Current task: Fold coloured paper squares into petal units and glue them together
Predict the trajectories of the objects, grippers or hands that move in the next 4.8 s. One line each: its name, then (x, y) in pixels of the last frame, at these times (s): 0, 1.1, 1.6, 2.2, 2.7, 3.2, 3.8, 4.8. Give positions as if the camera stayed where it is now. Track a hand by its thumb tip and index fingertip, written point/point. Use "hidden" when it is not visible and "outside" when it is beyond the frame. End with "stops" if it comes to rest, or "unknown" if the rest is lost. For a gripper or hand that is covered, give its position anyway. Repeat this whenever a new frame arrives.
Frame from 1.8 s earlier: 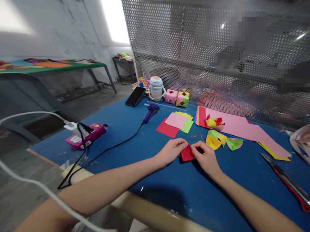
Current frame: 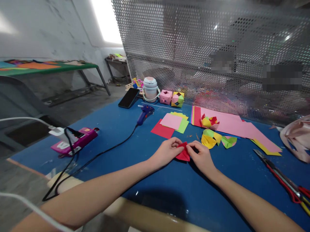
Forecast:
red folded paper petal: (183, 153) (185, 160) (181, 150) (180, 152) (181, 151) (181, 154) (180, 153) (174, 140)
left hand: (185, 148)/(184, 147) (182, 154)/(184, 157) (179, 148)/(179, 146) (181, 149)/(179, 146) (181, 142)/(184, 145) (183, 145)/(184, 147) (181, 146)/(182, 148) (174, 133)/(176, 137)
right hand: (189, 147)/(187, 151) (188, 149)/(185, 152) (199, 131)/(193, 128) (185, 146)/(184, 152) (186, 145)/(184, 150) (185, 146)/(184, 152) (186, 135)/(179, 132) (179, 134)/(177, 138)

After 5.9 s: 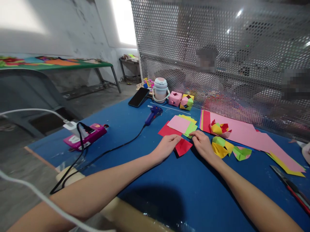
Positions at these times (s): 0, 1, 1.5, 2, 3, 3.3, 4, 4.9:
red folded paper petal: (183, 147) (183, 145) (183, 147) (183, 156) (182, 150) (184, 149) (185, 154) (185, 154)
yellow folded paper petal: (219, 151) (219, 151) (219, 151) (219, 151) (219, 151) (219, 151) (208, 155) (190, 145)
left hand: (182, 137)/(184, 142) (182, 140)/(181, 142) (184, 143)/(184, 146) (185, 150)/(181, 151) (183, 147)/(181, 145) (184, 148)/(183, 145) (186, 153)/(190, 152) (188, 149)/(190, 151)
right hand: (194, 136)/(188, 138) (189, 139)/(186, 142) (187, 141)/(186, 147) (185, 144)/(184, 148) (184, 144)/(184, 148) (204, 140)/(203, 140) (208, 149)/(207, 148) (192, 152)/(194, 154)

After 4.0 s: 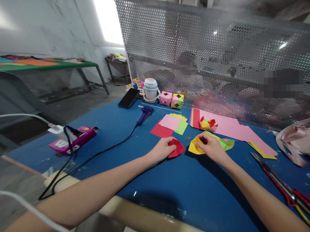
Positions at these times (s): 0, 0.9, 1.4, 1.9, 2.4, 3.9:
yellow folded paper petal: (196, 146) (178, 139) (179, 141) (177, 140) (172, 152) (178, 153)
left hand: (177, 147)/(181, 146) (179, 144)/(181, 145) (178, 145)/(180, 136) (176, 145)/(178, 143) (176, 146)/(176, 146) (179, 144)/(179, 146)
right hand: (197, 142)/(196, 141) (182, 146)/(184, 148) (185, 144)/(186, 147) (183, 145)/(184, 146) (182, 147)/(184, 149) (184, 144)/(184, 146)

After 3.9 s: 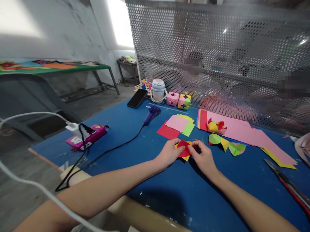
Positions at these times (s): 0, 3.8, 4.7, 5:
red folded paper petal: (184, 149) (185, 140) (191, 164) (187, 164)
yellow folded paper petal: (186, 157) (190, 145) (199, 170) (194, 171)
blue hot glue gun: (153, 113) (202, 128) (203, 143) (199, 144)
left hand: (186, 147)/(185, 148) (183, 141)/(184, 136) (194, 159)/(193, 160) (190, 159)/(190, 161)
right hand: (190, 146)/(190, 149) (195, 134)/(194, 139) (195, 151)/(195, 150) (190, 150)/(191, 152)

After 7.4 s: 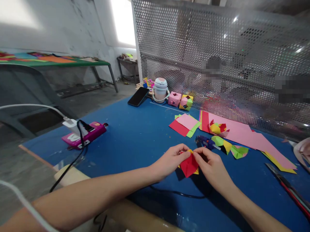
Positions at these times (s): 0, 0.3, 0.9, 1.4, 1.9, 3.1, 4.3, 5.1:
red folded paper petal: (189, 166) (188, 164) (187, 169) (186, 170) (188, 169) (186, 152) (168, 136) (168, 136)
yellow folded paper petal: (195, 171) (195, 170) (193, 176) (192, 176) (194, 176) (174, 139) (179, 139) (179, 139)
pink paper square: (187, 121) (187, 121) (187, 121) (187, 121) (187, 121) (187, 121) (184, 117) (181, 147)
left hand: (193, 152)/(191, 156) (190, 150)/(190, 157) (189, 155)/(189, 161) (187, 158)/(188, 162) (189, 158)/(191, 159) (176, 138)/(177, 136) (178, 139)/(176, 124) (176, 149)/(188, 134)
right hand: (194, 153)/(191, 157) (193, 153)/(192, 158) (191, 155)/(191, 159) (190, 155)/(190, 159) (193, 152)/(190, 156) (189, 161)/(186, 158) (188, 120)/(190, 124) (186, 173)/(184, 162)

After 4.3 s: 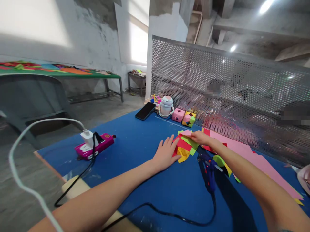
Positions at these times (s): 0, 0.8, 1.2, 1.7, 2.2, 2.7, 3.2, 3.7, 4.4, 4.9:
pink paper square: (186, 133) (185, 168) (185, 184) (173, 183) (169, 187) (169, 186) (168, 187) (171, 190) (175, 184) (180, 174)
left hand: (180, 156)/(180, 140) (181, 167)/(192, 153) (183, 171)/(188, 161) (164, 170)/(166, 173) (162, 173)/(162, 177) (160, 173)/(160, 176) (168, 190)/(158, 178) (169, 195)/(165, 188) (166, 172)/(164, 174) (169, 183)/(168, 183)
right hand: (191, 136)/(192, 141) (190, 193)/(188, 182) (194, 183)/(191, 172) (184, 184)/(179, 175) (178, 188)/(175, 183) (179, 193)/(175, 192) (180, 197)/(175, 193) (183, 197)/(176, 190) (185, 186)/(185, 170) unknown

